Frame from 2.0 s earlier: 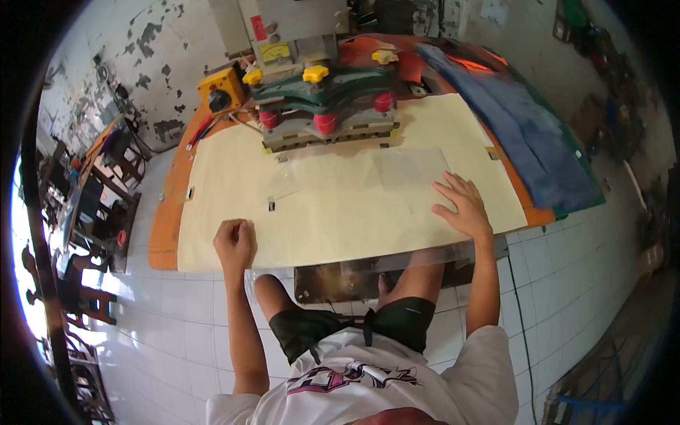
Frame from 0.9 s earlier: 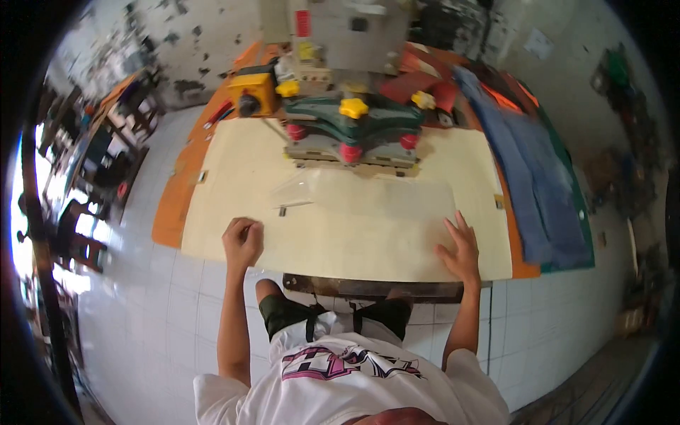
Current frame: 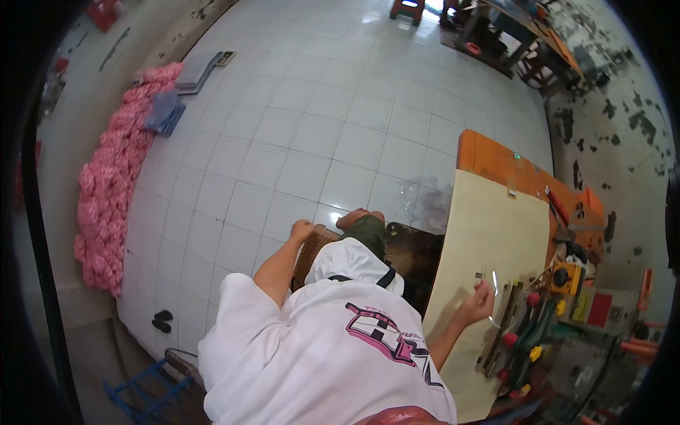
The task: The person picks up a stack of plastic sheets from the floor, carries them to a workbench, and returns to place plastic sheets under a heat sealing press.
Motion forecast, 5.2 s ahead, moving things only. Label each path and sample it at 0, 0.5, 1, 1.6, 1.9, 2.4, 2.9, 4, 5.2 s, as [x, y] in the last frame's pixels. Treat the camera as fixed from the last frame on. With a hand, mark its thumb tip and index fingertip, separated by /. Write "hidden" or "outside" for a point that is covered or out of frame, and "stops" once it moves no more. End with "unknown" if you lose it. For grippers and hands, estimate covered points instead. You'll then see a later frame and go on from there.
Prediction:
left hand: [312, 225]/[311, 226] [305, 259]/[306, 261] [307, 215]/[307, 217] [274, 158]/[276, 163] [254, 197]/[257, 201] [190, 120]/[194, 123] [192, 161]/[196, 163] [176, 72]/[178, 74] [189, 81]/[189, 77]
right hand: [486, 286]/[482, 282] [457, 214]/[465, 209] [448, 213]/[465, 205] [457, 221]/[470, 214] [440, 187]/[452, 180] [319, 82]/[322, 86] [224, 61]/[227, 64] [207, 48]/[209, 50] [196, 73]/[201, 77]

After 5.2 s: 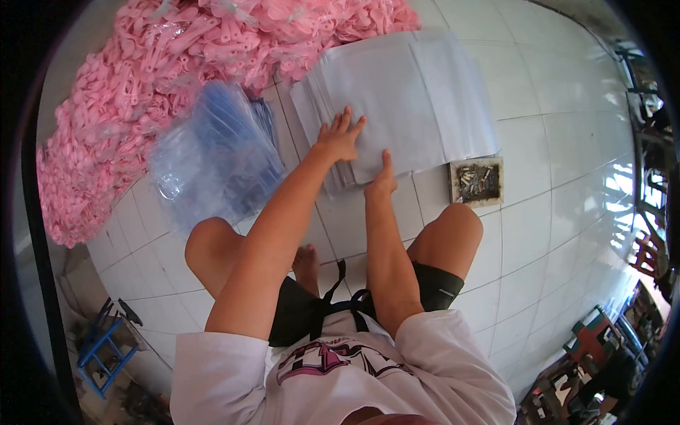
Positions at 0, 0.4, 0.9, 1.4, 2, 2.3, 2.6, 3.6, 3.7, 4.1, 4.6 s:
stack of translucent plastic sheets: [404, 104] [405, 105] [403, 108] [403, 120] [402, 121] [404, 123] [398, 123] [387, 137] [388, 135] [385, 132] [380, 134]
left hand: [345, 152]/[362, 118] [344, 151]/[362, 117] [324, 125]/[311, 135] [351, 156]/[335, 150] [353, 158]/[334, 144] [353, 157]/[338, 146] [353, 156]/[335, 145] [328, 173]/[312, 161] stops
right hand: [385, 149]/[383, 161] [381, 150]/[390, 156] [386, 154]/[390, 149] [378, 175]/[390, 170] [437, 151]/[430, 156] [450, 150]/[437, 162] [464, 147]/[460, 154] [475, 158]/[482, 156] [480, 153]/[488, 152] [482, 142]/[476, 143] [476, 155]/[470, 151]

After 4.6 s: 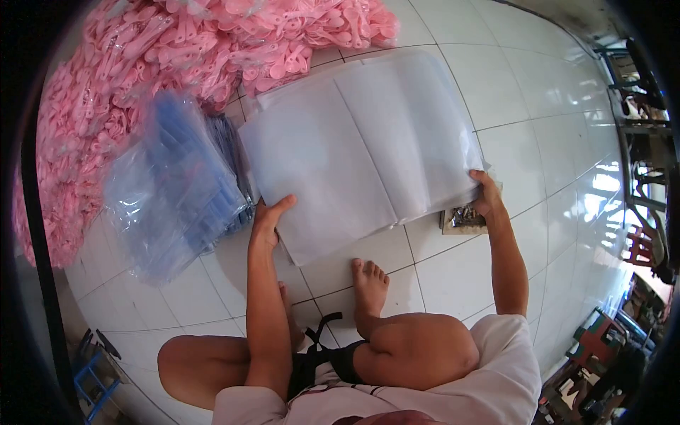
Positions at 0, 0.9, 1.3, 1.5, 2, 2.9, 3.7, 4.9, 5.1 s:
stack of translucent plastic sheets: [359, 152] [365, 163] [360, 162] [360, 164] [368, 165] hidden hidden outside outside
left hand: [295, 198]/[282, 188] [289, 209]/[282, 193] [287, 208]/[277, 191] [281, 208]/[279, 195] [287, 212]/[286, 186] unknown
right hand: [473, 169]/[463, 166] [492, 198]/[470, 187] [466, 180]/[456, 182] [460, 187]/[451, 186] [463, 195]/[455, 179] unknown

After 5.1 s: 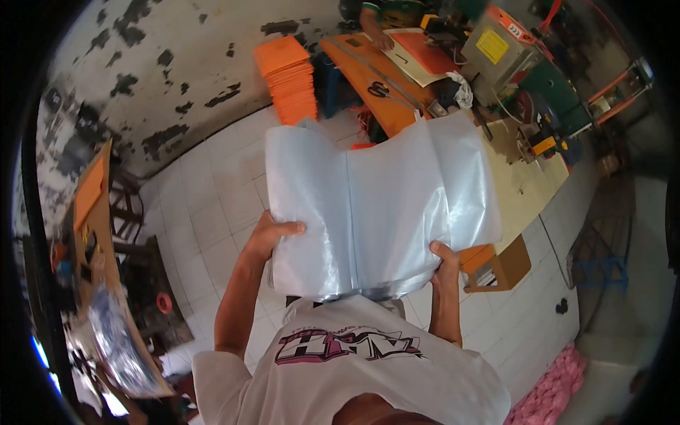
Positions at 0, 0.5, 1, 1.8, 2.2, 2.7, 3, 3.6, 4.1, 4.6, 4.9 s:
stack of translucent plastic sheets: [377, 212] [373, 80] [385, 48] [380, 64] [380, 63] [381, 65] [384, 67] [397, 79] stops
left hand: [303, 227]/[301, 208] [316, 62]/[322, 63] [348, 20]/[355, 25] [347, 37]/[348, 42] [348, 38]/[349, 39] [349, 41]/[348, 39] [341, 44]/[338, 39] [290, 157]/[287, 157] [378, 215]/[376, 212] [439, 275]/[435, 270] [436, 291]/[430, 288]
right hand: [433, 243]/[436, 220] [415, 107]/[426, 111] [400, 68]/[411, 77] [387, 90]/[395, 106] [392, 88]/[404, 103] [398, 103]/[399, 109] [395, 114]/[398, 122] [274, 289]/[272, 288] [364, 347]/[362, 346] [394, 380]/[389, 378] [499, 352]/[495, 350]

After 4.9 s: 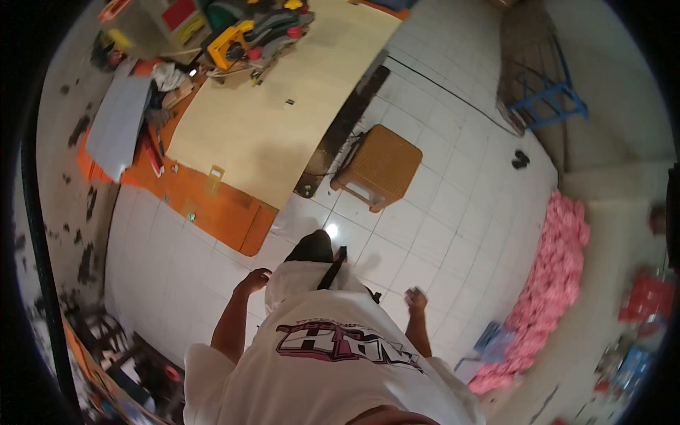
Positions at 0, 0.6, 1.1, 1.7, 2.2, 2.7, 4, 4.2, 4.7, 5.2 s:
clear plastic sheet: hidden [325, 84] [325, 84] [325, 84] [325, 84] [325, 84] [330, 68] [329, 69] [338, 59] [349, 66]
left hand: [271, 277]/[269, 273] [281, 132]/[272, 123] [278, 134]/[263, 128] [279, 132]/[268, 126] [281, 136]/[271, 131] [282, 134]/[272, 131] [291, 92]/[273, 92] [291, 87]/[277, 86] [322, 61]/[312, 42] [351, 48]/[349, 48]
right hand: [416, 289]/[414, 286] [407, 126]/[402, 126] [334, 36]/[333, 35] [335, 39]/[334, 39] [334, 40]/[335, 40] [345, 36]/[340, 35] [344, 26]/[330, 20] [349, 32]/[335, 30] [373, 27]/[364, 22] [374, 40]/[356, 30]

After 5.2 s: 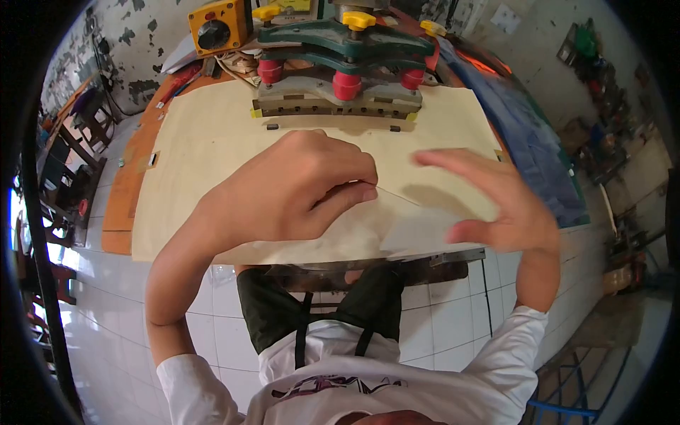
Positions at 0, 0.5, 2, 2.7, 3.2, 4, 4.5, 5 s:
clear plastic sheet: [356, 228] [311, 210] [315, 213] [306, 216] [306, 222] [318, 206] [318, 202] [315, 209]
left hand: [363, 194]/[360, 188] [261, 144]/[243, 160] [282, 154]/[271, 148] outside outside/[481, 414] [298, 150]/[299, 137] [283, 144]/[281, 150] [276, 147]/[274, 154]
right hand: [443, 226]/[428, 163] [420, 169]/[417, 178] [372, 176]/[373, 176] [368, 174]/[372, 174] [372, 178]/[374, 175] [387, 138]/[383, 139] [392, 134]/[395, 144] [406, 136]/[404, 151]

